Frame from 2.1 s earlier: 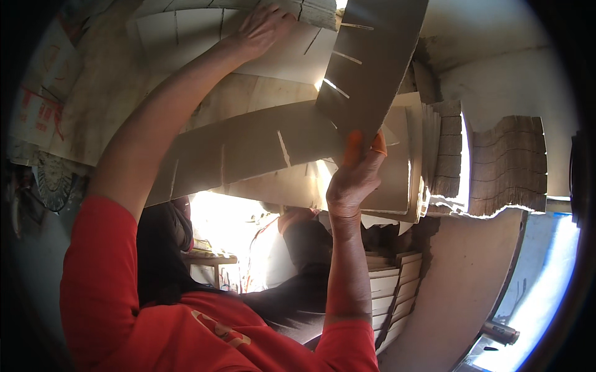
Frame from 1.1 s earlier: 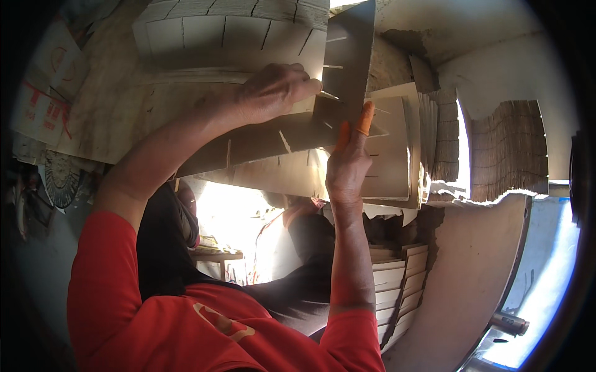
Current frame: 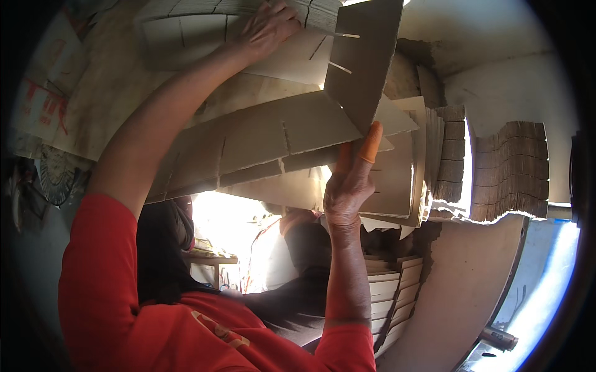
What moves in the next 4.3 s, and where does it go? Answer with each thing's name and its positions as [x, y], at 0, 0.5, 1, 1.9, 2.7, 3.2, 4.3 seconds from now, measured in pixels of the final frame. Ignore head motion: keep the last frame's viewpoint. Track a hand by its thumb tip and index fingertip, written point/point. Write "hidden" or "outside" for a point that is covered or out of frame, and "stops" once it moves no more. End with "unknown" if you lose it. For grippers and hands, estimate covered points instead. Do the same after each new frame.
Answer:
short slotted cardboard divider: [361, 65] [356, 66] [346, 82] [356, 67] [335, 101] [314, 111] [328, 133]
long slotted cardboard strip: [256, 172] [253, 176] [258, 166] [257, 174] [252, 171] [244, 175] [246, 169]
long slotted cardboard strip: [256, 138] [254, 140] [256, 138] [259, 149] [252, 144] [242, 144] [238, 123]
long slotted cardboard strip: [233, 26] [225, 50] [223, 72] [261, 113] [255, 117] [240, 123] [241, 103]
long slotted cardboard strip: hidden hidden hidden [233, 21] [225, 65] [242, 108] [245, 97]
short slotted cardboard divider: [393, 175] [393, 175] [393, 175] [393, 175] [393, 175] [393, 175] [384, 163]
left hand: [284, 31]/[293, 27] [288, 51]/[290, 49] [302, 82]/[302, 81] [282, 29]/[291, 23] [289, 57]/[292, 54] [276, 78]/[282, 62] [207, 82]/[217, 62]
right hand: [350, 146]/[385, 125] [349, 147]/[382, 127] [339, 149]/[363, 127] [344, 154]/[375, 130] [342, 163]/[366, 132] [336, 172]/[342, 134] [390, 177]/[408, 175]

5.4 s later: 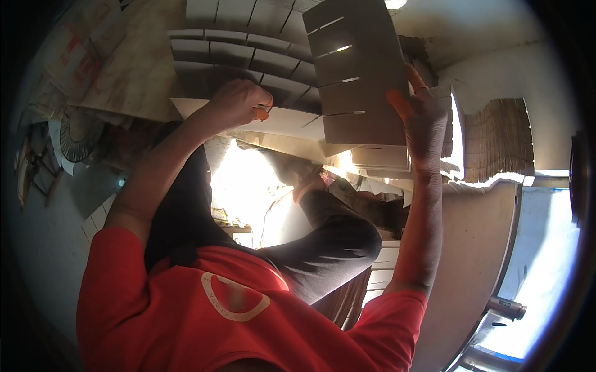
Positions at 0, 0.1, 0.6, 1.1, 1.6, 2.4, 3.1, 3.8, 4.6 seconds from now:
long slotted cardboard strip: [279, 121] [278, 121] [245, 109] [245, 109] [245, 109] [245, 109] [269, 118] [250, 107] [250, 107]
long slotted cardboard strip: [265, 86] [265, 86] [265, 91] [239, 78] [239, 78] [239, 78] [239, 78] [277, 83] [227, 65]
long slotted cardboard strip: [251, 60] [251, 60] [251, 60] [271, 65] [273, 67] [269, 62] [228, 49] stops
short slotted cardboard divider: [359, 74] [350, 75] [341, 73] [339, 71] [334, 71] [309, 69] [310, 74] [305, 84] [305, 133]
short slotted cardboard divider: [382, 158] [382, 158] [382, 158] [382, 158] [382, 158] [382, 158] [382, 158] [382, 158] [394, 124]
left hand: [260, 117]/[262, 108] [261, 117]/[262, 109] [270, 80]/[270, 70] [257, 61]/[252, 54] [257, 62]/[257, 56] [258, 59]/[263, 49] [281, 94]/[286, 91] [266, 77]/[273, 68] [230, 78]/[235, 59]
right hand: [391, 97]/[406, 68] [380, 98]/[395, 68] [373, 91]/[386, 64] [373, 88]/[384, 60] [372, 89]/[381, 60] [325, 94]/[328, 57] [331, 107]/[332, 59] [316, 129]/[315, 83] [407, 142]/[418, 144]

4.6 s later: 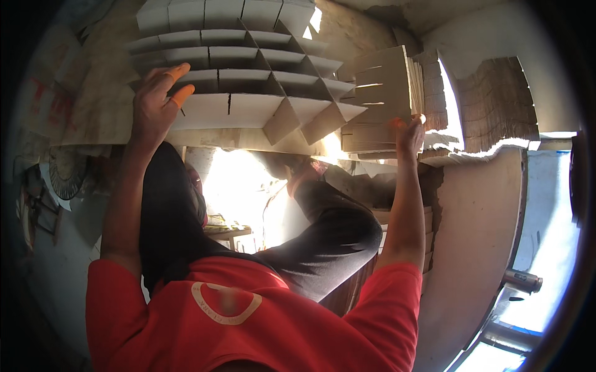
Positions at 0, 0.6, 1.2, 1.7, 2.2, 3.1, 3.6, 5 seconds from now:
long slotted cardboard strip: [244, 110] [217, 113] [213, 116] [211, 112] [209, 114] [219, 110] [211, 111] [179, 119]
short slotted cardboard divider: [380, 100] [246, 39] [220, 49] [202, 56] [198, 60] [225, 124] stops
short slotted cardboard divider: hidden [295, 90] [295, 90] [295, 90] [295, 90] [372, 103] [408, 80] [109, 66]
left hand: [187, 88]/[186, 67] [206, 106]/[208, 97] [206, 104]/[210, 96] [209, 100]/[210, 95] [208, 102]/[210, 93] [189, 107]/[192, 85] [177, 107]/[177, 85] [176, 102]/[176, 94]
right hand: [398, 118]/[411, 118] [309, 50]/[326, 13] [281, 56]/[283, 34] [242, 75]/[240, 34] [239, 88]/[235, 50] [384, 123]/[401, 113] [419, 104]/[433, 94] [196, 44]/[207, 2]

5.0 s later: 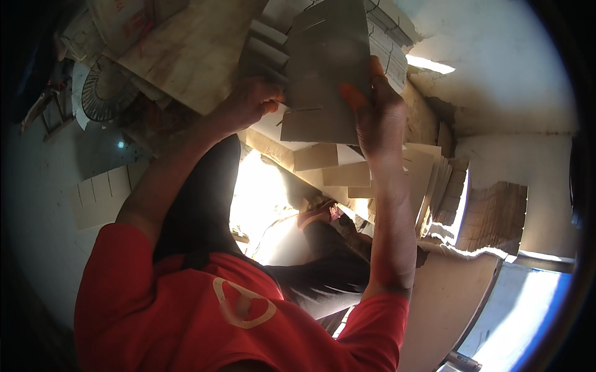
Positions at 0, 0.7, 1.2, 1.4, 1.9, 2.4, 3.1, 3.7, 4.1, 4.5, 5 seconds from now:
short slotted cardboard divider: [359, 193] [359, 193] [359, 193] [359, 193] [392, 141] hidden hidden hidden hidden hidden hidden
long slotted cardboard strip: [272, 126] [269, 123] [304, 143] [303, 147] [313, 132] [311, 155] [400, 341] [363, 326] [377, 319] [377, 319] hidden
long slotted cardboard strip: [270, 71] [270, 71] [289, 86] [297, 92] [315, 108] hidden hidden hidden hidden hidden hidden
long slotted cardboard strip: [270, 52] [270, 52] [270, 52] [270, 52] [314, 81] hidden hidden hidden hidden hidden hidden
long slotted cardboard strip: [270, 33] [270, 33] [270, 33] [270, 33] [317, 60] hidden hidden hidden hidden hidden hidden
short slotted cardboard divider: [317, 156] [317, 156] [317, 156] [317, 156] [337, 127] hidden hidden hidden hidden hidden hidden
short slotted cardboard divider: [326, 74] [300, 73] [297, 75] [296, 81] [309, 97] hidden hidden hidden hidden hidden hidden
left hand: [274, 108]/[278, 101] [277, 108]/[281, 101] [277, 109]/[282, 103] [279, 108]/[285, 102] [268, 112]/[286, 85] [269, 85]/[287, 71] [333, 208]/[364, 204] [314, 194]/[337, 192] [304, 189]/[324, 184] [300, 178]/[314, 169] [291, 160]/[299, 149]
right hand: [345, 88]/[369, 58] [314, 97]/[318, 64] [306, 108]/[301, 86] [300, 122]/[297, 94] [334, 87]/[352, 86] [318, 131]/[327, 127] [364, 336]/[376, 333] [335, 332]/[345, 329] [364, 320]/[366, 319] [403, 225]/[422, 224] [418, 210]/[427, 214]

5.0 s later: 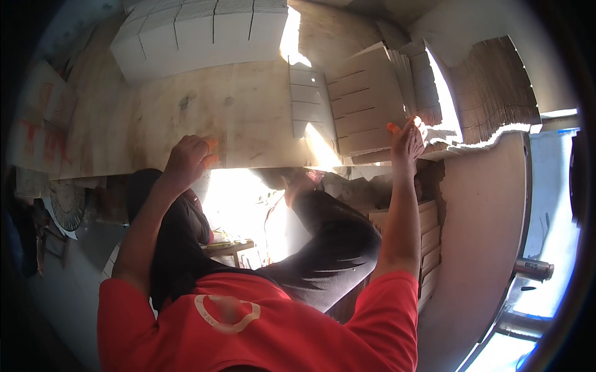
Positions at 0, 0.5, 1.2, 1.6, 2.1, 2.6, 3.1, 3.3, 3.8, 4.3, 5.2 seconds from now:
short slotted cardboard divider: [366, 102] [398, 42] [319, 17] [323, 22] [322, 22] [319, 27] [306, 37] [303, 44] [289, 48] [300, 37] [299, 24]
long slotted cardboard strip: hidden hidden [191, 33] [187, 34] [194, 61] [201, 84] [206, 90] [209, 98] [209, 118] [221, 122] [223, 121]
left hand: [213, 159]/[211, 146] [215, 42]/[213, 17] [221, 26]/[221, 24] [224, 23]/[225, 21] [238, 54]/[233, 58] [245, 75]/[248, 74] [265, 89]/[267, 86] [268, 102]/[270, 98] [260, 113]/[265, 108] [235, 46]/[235, 22] [234, 53]/[240, 50]
right hand: [395, 124]/[409, 122] [412, 92]/[430, 90] [341, 73]/[368, 55] [345, 74]/[370, 56] [341, 73]/[369, 51] [337, 76]/[362, 52] [327, 81]/[343, 57] [322, 83]/[332, 65] [306, 87]/[308, 78] [306, 88]/[322, 67] [310, 85]/[330, 55]

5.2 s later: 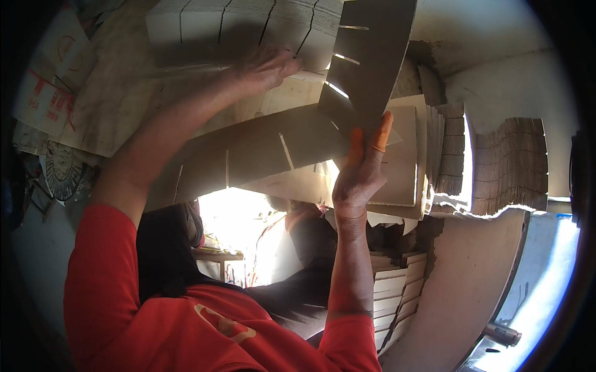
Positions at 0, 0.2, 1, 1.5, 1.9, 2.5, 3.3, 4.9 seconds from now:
short slotted cardboard divider: [368, 70] [363, 72] [344, 83] [351, 65] [347, 62] [343, 67] [341, 71] [326, 90]
long slotted cardboard strip: [256, 149] [257, 151] [257, 157] [260, 163] [255, 168] [253, 167] [251, 164] [247, 160]
long slotted cardboard strip: [228, 70] [228, 73] [233, 111] [257, 130] [252, 133] [250, 138] stops
long slotted cardboard strip: hidden hidden hidden [237, 21] [227, 49] [228, 61] [250, 92] [252, 107]
left hand: [280, 68]/[287, 66] [283, 73]/[290, 73] [307, 127]/[310, 114] [274, 33]/[285, 17] [279, 44]/[287, 42] [285, 58]/[293, 56] [286, 47]/[289, 20] [282, 57]/[291, 54]
right hand: [357, 137]/[388, 115] [358, 138]/[391, 116] [341, 144]/[366, 114] [343, 139]/[372, 112] [345, 142]/[371, 113] [338, 140]/[367, 114] [336, 140]/[361, 117] [337, 159]/[354, 114]

